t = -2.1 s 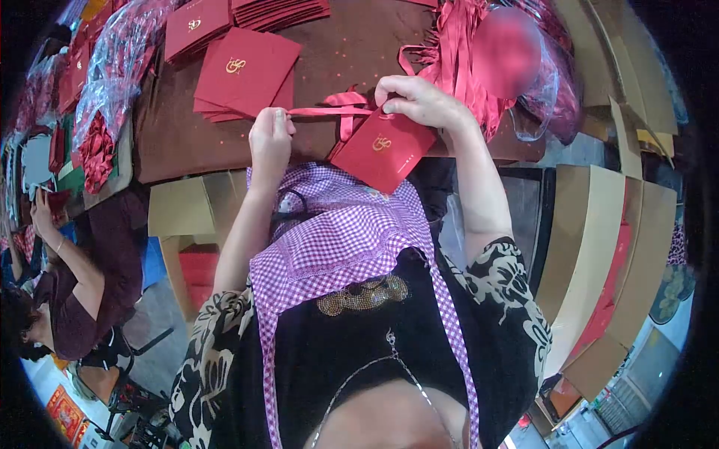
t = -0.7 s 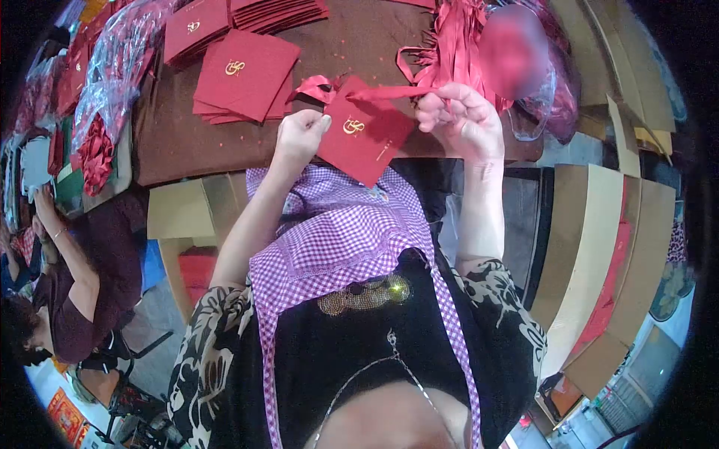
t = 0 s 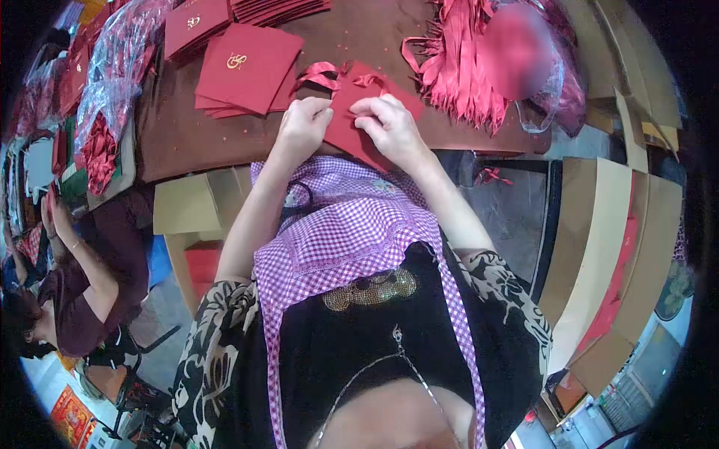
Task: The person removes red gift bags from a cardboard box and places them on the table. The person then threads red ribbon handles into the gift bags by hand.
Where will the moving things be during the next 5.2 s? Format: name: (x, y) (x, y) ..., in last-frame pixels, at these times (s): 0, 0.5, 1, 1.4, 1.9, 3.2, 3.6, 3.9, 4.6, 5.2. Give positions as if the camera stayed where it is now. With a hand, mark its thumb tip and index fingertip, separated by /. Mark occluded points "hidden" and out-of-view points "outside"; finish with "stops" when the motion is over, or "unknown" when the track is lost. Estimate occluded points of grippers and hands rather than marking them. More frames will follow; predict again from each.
red gift bag with gold logo: (371, 116) (370, 111) (372, 105) (377, 104) (378, 101) (386, 133) (379, 154) (377, 150) (379, 143) (404, 65)
red satin ribbon handle: (371, 81) (369, 80) (369, 80) (373, 83) (377, 80) (377, 107) (391, 133) (384, 117) (387, 91) (348, 25)
left hand: (328, 111)/(331, 104) (326, 113)/(334, 105) (330, 110)/(330, 102) (333, 111)/(334, 109) (334, 113)/(337, 103) (332, 124)/(342, 114) (363, 138)/(371, 131) (349, 131)/(360, 126) (347, 123)/(359, 115) (329, 63)/(340, 50)
right hand: (359, 120)/(357, 110) (352, 122)/(353, 116) (348, 122)/(352, 119) (348, 129)/(349, 123) (354, 125)/(356, 122) (394, 100)/(393, 99) (363, 101)/(367, 100) (379, 68)/(379, 74) (396, 67)/(390, 63) (422, 98)/(418, 74)

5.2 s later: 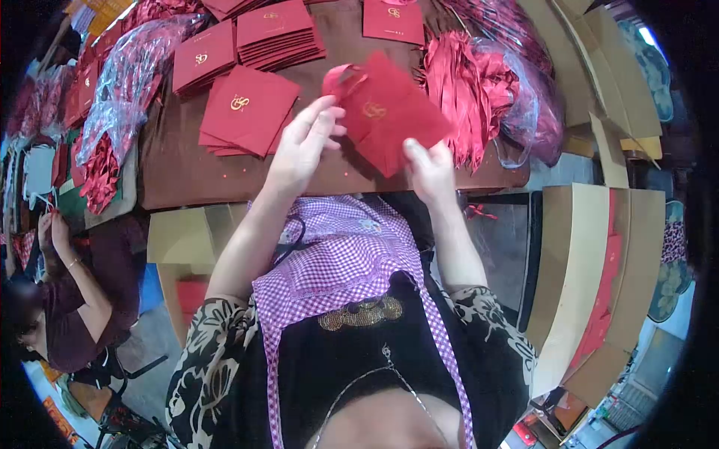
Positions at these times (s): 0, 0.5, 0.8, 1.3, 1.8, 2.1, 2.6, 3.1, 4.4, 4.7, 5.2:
red gift bag with gold logo: (390, 113) (417, 65) outside (384, 4) (391, 31) stops
red satin ribbon handle: (343, 80) (366, 42) outside outside outside hidden hidden hidden hidden hidden hidden
red gift bag with gold logo: (249, 109) (249, 109) (249, 109) (249, 109) (260, 112) (286, 120) (341, 145) stops
red satin ribbon handle: hidden hidden hidden hidden hidden hidden (406, 107) (410, 104) (363, 140) stops
left hand: (325, 113)/(334, 100) (314, 128)/(313, 116) (323, 145)/(327, 135) (292, 122)/(290, 111) (230, 105)/(216, 100) (254, 106)/(239, 105) (312, 132)/(304, 127) (165, 111)/(182, 124) (72, 312)/(76, 331) (83, 263)/(82, 301) (94, 244)/(86, 306)
right hand: (405, 144)/(402, 121) (435, 77)/(431, 59) outside (380, 29)/(382, 10) (297, 104)/(289, 97) (332, 116)/(323, 102) (407, 113)/(395, 102) (408, 99)/(411, 94) (362, 146)/(362, 139) stops

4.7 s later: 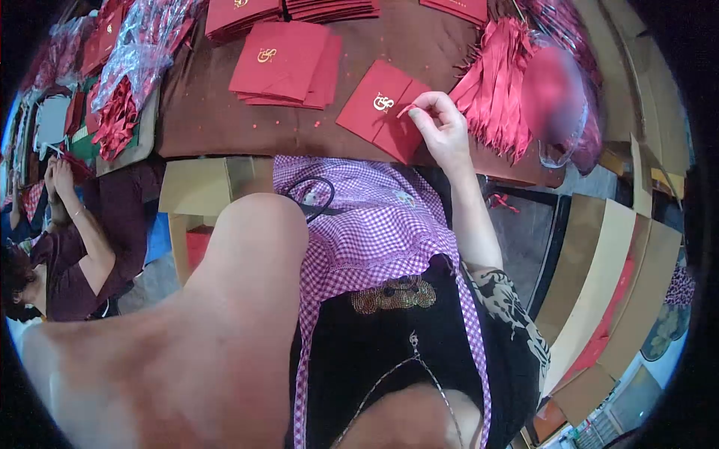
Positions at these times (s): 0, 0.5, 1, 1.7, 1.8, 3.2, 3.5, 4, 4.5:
red gift bag with gold logo: (386, 109) (386, 109) (386, 109) (386, 109) (388, 109) (386, 129) (386, 129) (396, 130) (405, 133)
red satin ribbon handle: (416, 106) (417, 103) (422, 101) (419, 98) (414, 97) (447, 109) (448, 109) (432, 110) (416, 111)
left hand: (73, 217)/(69, 270) (89, 191)/(74, 278) (81, 180)/(51, 260) (386, 62)/(386, 61) (371, 75)/(363, 64) (379, 99)/(381, 85) (379, 101)/(381, 85) (384, 98)/(390, 89) (389, 102)/(394, 97)
right hand: (412, 112)/(415, 106) (413, 109)/(416, 103) (418, 104)/(419, 97) (420, 101)/(424, 97) (415, 98)/(419, 94) (394, 94)/(398, 92) (396, 97)/(401, 94) (402, 95)/(405, 90) (417, 88)/(409, 75)

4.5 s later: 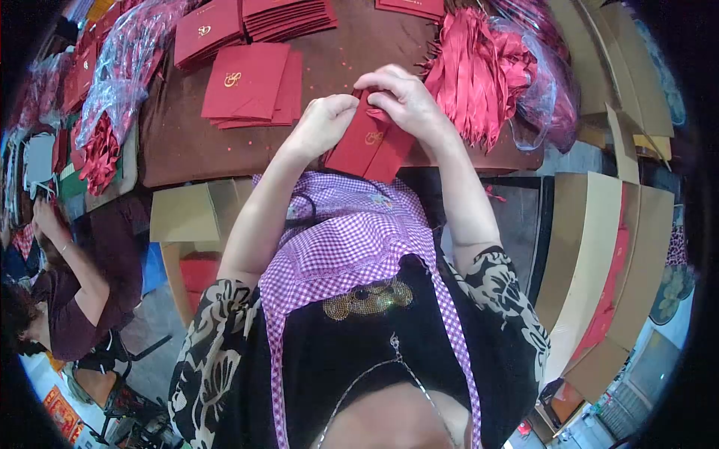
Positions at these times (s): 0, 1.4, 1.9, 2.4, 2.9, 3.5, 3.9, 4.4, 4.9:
red gift bag with gold logo: (373, 138) (369, 148) (368, 118) (372, 118) (374, 114) (376, 113) (377, 126) (376, 156) (372, 149)
red satin ribbon handle: (379, 114) (384, 122) (368, 92) (376, 102) (379, 101) (380, 99) (362, 128) (378, 157) (359, 113)
left hand: (352, 110)/(357, 104) (332, 143)/(326, 135) (330, 119)/(329, 117) (331, 120)/(334, 115) (330, 120)/(332, 114) (335, 132)/(337, 121) (343, 127)/(345, 124) (342, 140)/(350, 134) (339, 146)/(347, 145)
right hand: (377, 92)/(367, 81) (404, 83)/(418, 81) (384, 107)/(376, 103) (354, 132)/(356, 127) (350, 129)/(356, 127) (355, 132)/(360, 128) (368, 119)/(363, 111) (366, 127)/(367, 128) (364, 157)/(370, 143)

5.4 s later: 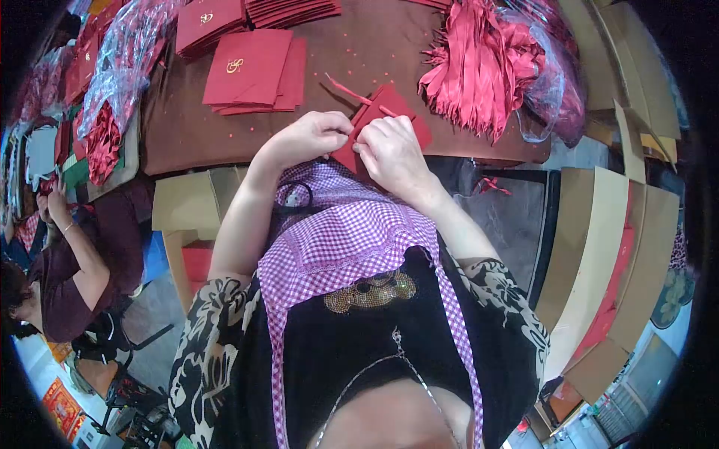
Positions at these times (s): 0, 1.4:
red gift bag with gold logo: (382, 129) (376, 147)
red satin ribbon handle: (382, 109) (373, 133)
left hand: (342, 140)/(348, 138) (351, 134)/(362, 128)
right hand: (360, 149)/(367, 143) (382, 92)/(382, 89)

